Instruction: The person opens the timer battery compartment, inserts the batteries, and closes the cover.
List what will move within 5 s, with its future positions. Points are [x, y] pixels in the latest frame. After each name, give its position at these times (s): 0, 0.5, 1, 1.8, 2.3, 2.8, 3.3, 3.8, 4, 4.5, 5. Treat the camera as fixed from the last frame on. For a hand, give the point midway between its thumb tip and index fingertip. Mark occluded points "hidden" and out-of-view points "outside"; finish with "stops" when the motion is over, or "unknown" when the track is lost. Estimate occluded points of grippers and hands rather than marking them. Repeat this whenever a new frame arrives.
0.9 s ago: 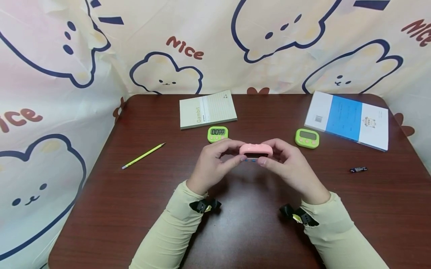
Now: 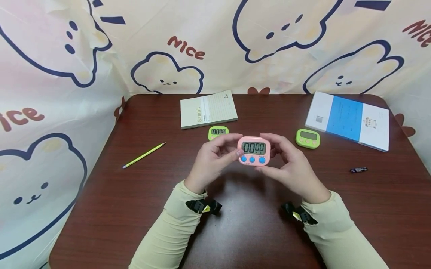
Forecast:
pink digital timer: [254, 151] [261, 147] [259, 137] [264, 137] [266, 135] stops
green digital timer: [308, 138] [308, 138] [308, 138] [308, 138] [308, 138] [311, 139] [311, 138] [303, 137] [292, 142] [271, 146] [267, 145]
left hand: [239, 146] [246, 146] [246, 135] [249, 135] [266, 130] [294, 137] [296, 139] [285, 134] [272, 140] [250, 145] [246, 147]
right hand: [255, 152] [258, 144] [259, 134] [260, 134] [282, 129] [312, 135] [309, 137] [300, 136] [289, 141] [268, 146] [269, 146]

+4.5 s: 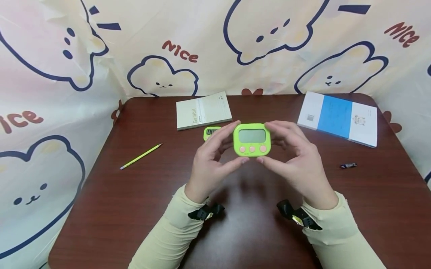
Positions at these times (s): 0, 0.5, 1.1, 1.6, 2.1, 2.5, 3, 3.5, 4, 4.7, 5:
green digital timer: [252, 140] [250, 140] [251, 145] [253, 147] [256, 146] [253, 150] [252, 148] [253, 152] [253, 152] [256, 156] [254, 156]
left hand: [240, 142] [237, 144] [239, 145] [239, 144] [240, 147] [245, 151] [243, 150] [245, 147] [249, 150] [253, 158] [251, 157]

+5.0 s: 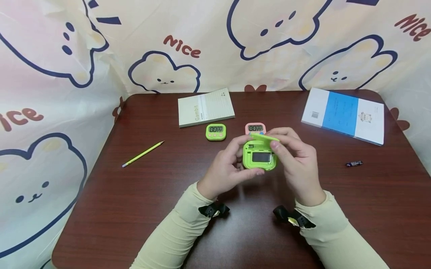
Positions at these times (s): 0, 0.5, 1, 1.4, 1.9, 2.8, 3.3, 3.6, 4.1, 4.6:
green digital timer: [259, 155] [255, 151] [251, 149] [250, 148] [249, 147] [248, 147] [249, 148] stops
green battery cover: [265, 137] [286, 136] [283, 156] [282, 170] [282, 169] [279, 168] stops
small dark battery: [354, 164] [354, 164] [354, 164] [354, 164] [354, 164] [352, 164] [350, 164] [348, 159] [316, 155] [281, 147]
left hand: [255, 155] [250, 152] [246, 150] stops
right hand: [265, 139] [292, 130] [287, 155] [285, 167] [287, 169] [322, 165] [346, 164] [344, 161] [318, 156] [287, 145]

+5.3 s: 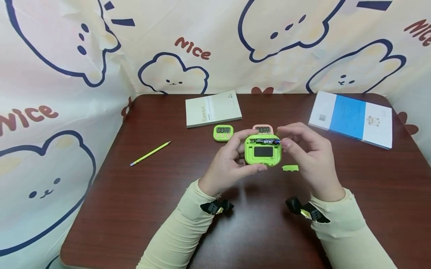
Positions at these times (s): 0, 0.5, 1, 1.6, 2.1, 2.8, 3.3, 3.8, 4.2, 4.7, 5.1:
green battery cover: [290, 168] [290, 168] [290, 168] [290, 168] [289, 168] [288, 158] [283, 131] [265, 133] [263, 142] [264, 143] [267, 142]
right hand: [274, 136] [273, 142] [272, 141] [287, 144] [291, 166] [290, 159] [288, 133] [269, 133] [267, 139] [269, 143] [267, 148]

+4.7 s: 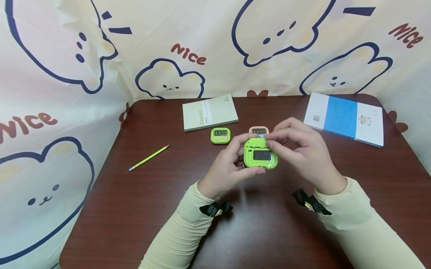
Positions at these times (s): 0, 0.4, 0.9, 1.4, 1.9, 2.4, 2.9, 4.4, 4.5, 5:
green digital timer: [261, 154] [260, 152] [259, 151] [260, 153] [260, 152] [259, 150] [263, 150] [267, 144] [271, 141] [294, 135]
left hand: [258, 154] [256, 152] [254, 153] [255, 157] [254, 156] [254, 152] [249, 150] [253, 142] [257, 140] [282, 137]
right hand: [264, 143] [262, 148] [259, 154] [259, 156] [258, 154] [260, 158] [264, 147] [270, 145] [274, 143] [295, 135]

